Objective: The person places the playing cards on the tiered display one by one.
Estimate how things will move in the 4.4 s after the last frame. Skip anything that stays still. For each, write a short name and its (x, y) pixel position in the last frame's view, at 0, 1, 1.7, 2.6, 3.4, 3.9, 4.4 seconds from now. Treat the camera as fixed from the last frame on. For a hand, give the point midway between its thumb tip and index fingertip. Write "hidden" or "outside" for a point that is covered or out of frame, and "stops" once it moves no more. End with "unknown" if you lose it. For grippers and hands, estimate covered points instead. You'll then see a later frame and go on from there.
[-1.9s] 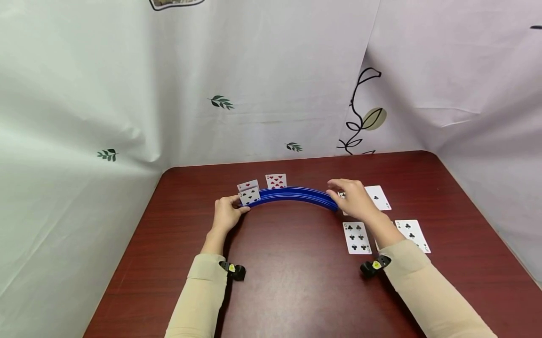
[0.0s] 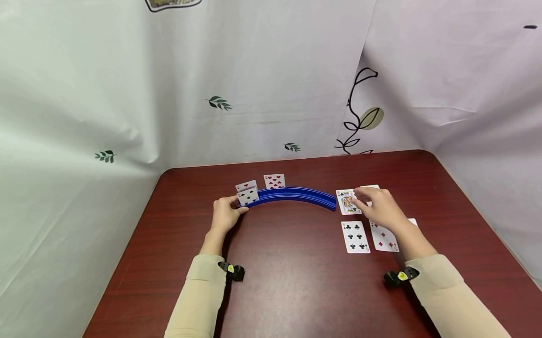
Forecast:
right hand: (351, 197) (371, 204) (384, 209) (398, 223) (409, 232) (416, 225) (419, 213)

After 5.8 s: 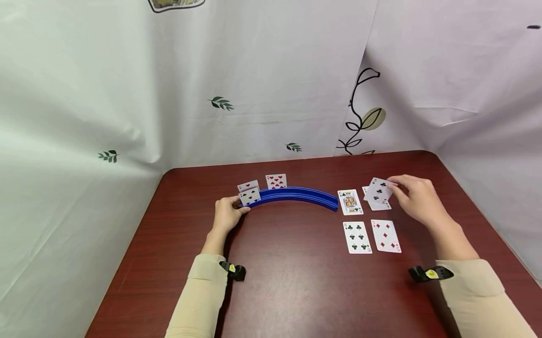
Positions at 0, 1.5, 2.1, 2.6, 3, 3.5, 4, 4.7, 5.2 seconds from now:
three of clubs playing card: (379, 193) (341, 182) (331, 182) (323, 184) (316, 185) (307, 186) (301, 188) (292, 190) (287, 189)
right hand: (388, 184) (349, 174) (337, 175) (327, 177) (319, 179) (310, 181) (303, 183) (292, 184) (287, 184)

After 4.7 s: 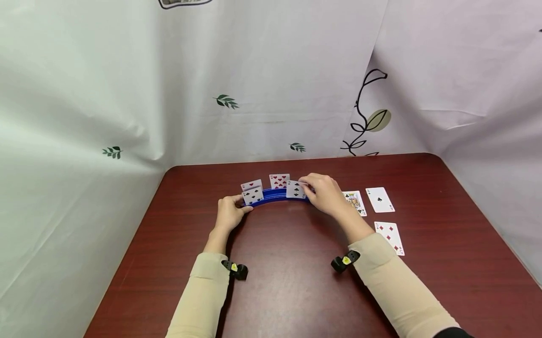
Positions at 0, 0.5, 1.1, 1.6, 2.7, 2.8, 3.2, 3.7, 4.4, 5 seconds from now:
three of clubs playing card: (296, 190) (291, 189) (284, 189) stops
right hand: (297, 184) (291, 184) (284, 185) (281, 185) (293, 188) (295, 188) (302, 187) (312, 185) (326, 184) (338, 184)

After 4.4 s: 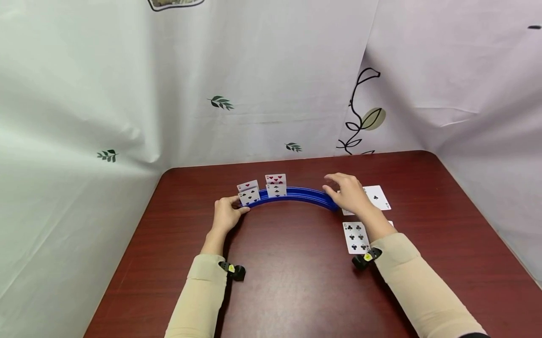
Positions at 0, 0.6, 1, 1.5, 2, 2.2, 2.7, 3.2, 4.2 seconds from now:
right hand: (321, 183) (334, 183) (339, 185) (344, 186) (353, 185) (357, 186) (366, 190) (370, 193) (374, 194)

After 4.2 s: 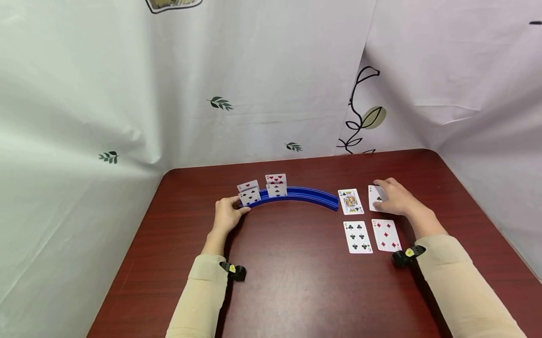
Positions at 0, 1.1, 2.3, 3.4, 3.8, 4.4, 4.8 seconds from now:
ace of clubs playing card: (379, 198) (377, 189) (357, 177) (336, 175) (330, 175) (323, 176) (317, 177)
right hand: (374, 193) (384, 179) (367, 171) (344, 169) (337, 170) (329, 171) (322, 171)

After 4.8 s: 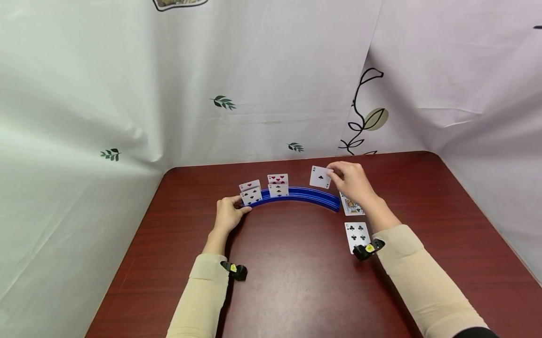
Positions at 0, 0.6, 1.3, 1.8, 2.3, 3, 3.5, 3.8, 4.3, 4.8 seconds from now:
ace of clubs playing card: (320, 177) (311, 179) (309, 178) (306, 180) stops
right hand: (325, 171) (315, 172) (312, 172) (308, 175) (308, 179) (320, 185) (330, 187) (334, 189) (342, 192) (349, 198)

